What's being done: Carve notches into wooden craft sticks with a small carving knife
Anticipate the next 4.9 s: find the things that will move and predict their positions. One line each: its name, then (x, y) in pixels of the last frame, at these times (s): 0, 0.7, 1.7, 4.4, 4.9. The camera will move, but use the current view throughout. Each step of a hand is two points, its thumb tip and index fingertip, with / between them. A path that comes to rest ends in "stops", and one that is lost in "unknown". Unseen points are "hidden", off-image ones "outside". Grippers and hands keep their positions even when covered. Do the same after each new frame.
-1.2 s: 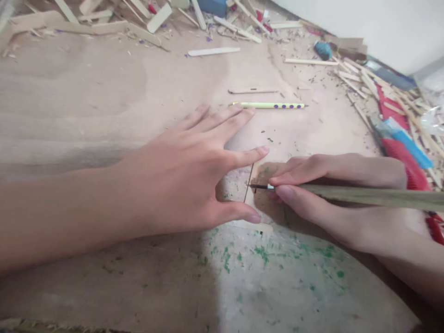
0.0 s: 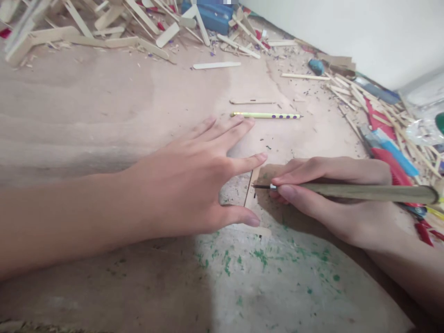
small carving knife with wooden handle: (340, 191) (339, 197) (341, 194) outside (369, 317)
notched wooden craft stick: (251, 190) (251, 190) (252, 190) (248, 186) (256, 230)
plain wooden craft stick: (248, 229) (248, 229) (248, 229) (248, 229) (238, 277)
left hand: (256, 223)/(261, 160) (256, 223)/(262, 159) (258, 224)/(262, 160) (246, 211)/(254, 169) (226, 247)/(212, 256)
right hand: (271, 186)/(272, 192) (275, 188)/(278, 197) (273, 190)/(276, 200) unknown

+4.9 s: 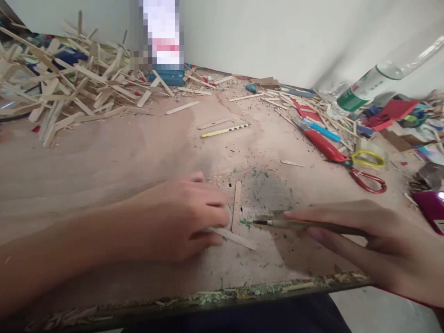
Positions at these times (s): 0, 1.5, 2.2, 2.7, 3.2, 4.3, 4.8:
small carving knife with wooden handle: (302, 225) (285, 225) (281, 221) (281, 221) hidden (279, 224) (276, 224)
notched wooden craft stick: (237, 205) (262, 219) stops
left hand: (220, 223)/(212, 231) (267, 248)/(270, 195) (269, 242)/(268, 193) (270, 243)/(268, 192) (263, 242)/(266, 193) (268, 245)/(266, 192) (263, 242)/(266, 193)

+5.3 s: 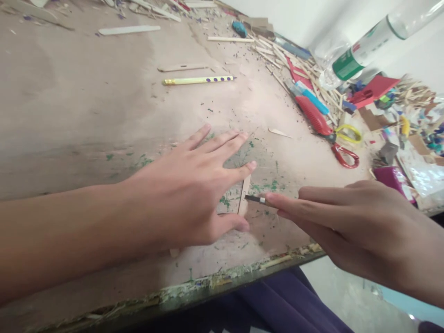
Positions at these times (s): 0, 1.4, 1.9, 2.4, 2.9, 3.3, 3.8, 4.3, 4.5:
small carving knife with wooden handle: (264, 201) (263, 201) (263, 200) (265, 201) (263, 201) (264, 202) (265, 203) (262, 203) (270, 210)
notched wooden craft stick: (244, 195) (245, 196) (245, 196) (244, 195) (244, 196) (242, 195) (244, 195) (242, 199) (245, 204)
left hand: (246, 223)/(251, 165) (246, 221)/(251, 165) (247, 223)/(250, 165) (248, 223)/(250, 165) (249, 222)/(250, 165) (247, 222)/(249, 164) (248, 223)/(250, 164) (257, 226)/(248, 162) (229, 175)/(247, 178)
right hand: (299, 208)/(262, 202) (314, 220)/(268, 203) (301, 211)/(266, 198) (302, 208)/(269, 197) (298, 210)/(267, 198) (291, 209)/(266, 200) (291, 208)/(266, 198) (285, 215)/(265, 200) (293, 219)/(269, 203)

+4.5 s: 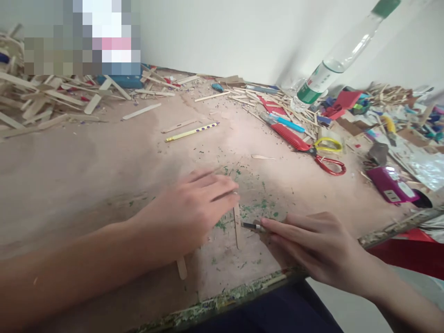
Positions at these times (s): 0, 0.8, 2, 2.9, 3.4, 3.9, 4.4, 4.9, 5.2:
small carving knife with wooden handle: (259, 228) (273, 227) (264, 223) (260, 222) (261, 220) (263, 220) (262, 223) (257, 228) (256, 227)
left hand: (220, 202)/(238, 200) (216, 214)/(225, 227) (225, 222)/(220, 233) (232, 222)/(219, 233) (229, 221)/(220, 233) (230, 222)/(224, 230) (225, 215)/(228, 219) (252, 241)/(237, 209) (252, 253)/(238, 207)
right hand: (278, 233)/(258, 221) (292, 236)/(270, 226) (282, 234)/(260, 219) (274, 229)/(250, 221) (277, 229)/(253, 219) (277, 227)/(255, 219) (279, 230)/(256, 223) (278, 233)/(255, 223) (276, 230)/(255, 224)

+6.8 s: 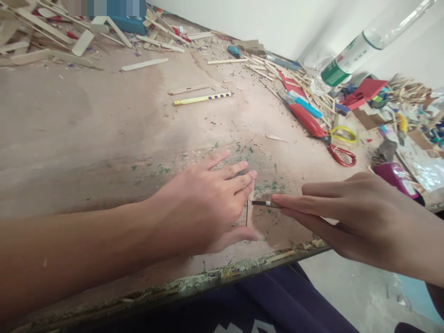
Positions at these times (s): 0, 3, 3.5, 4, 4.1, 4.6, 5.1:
notched wooden craft stick: (250, 207) (249, 216) (247, 210) stops
left hand: (268, 230)/(252, 184) (218, 188)/(233, 205) (259, 213)/(237, 191) (257, 220)/(245, 183) (257, 220)/(246, 180) (254, 220)/(247, 181) (258, 224)/(248, 179)

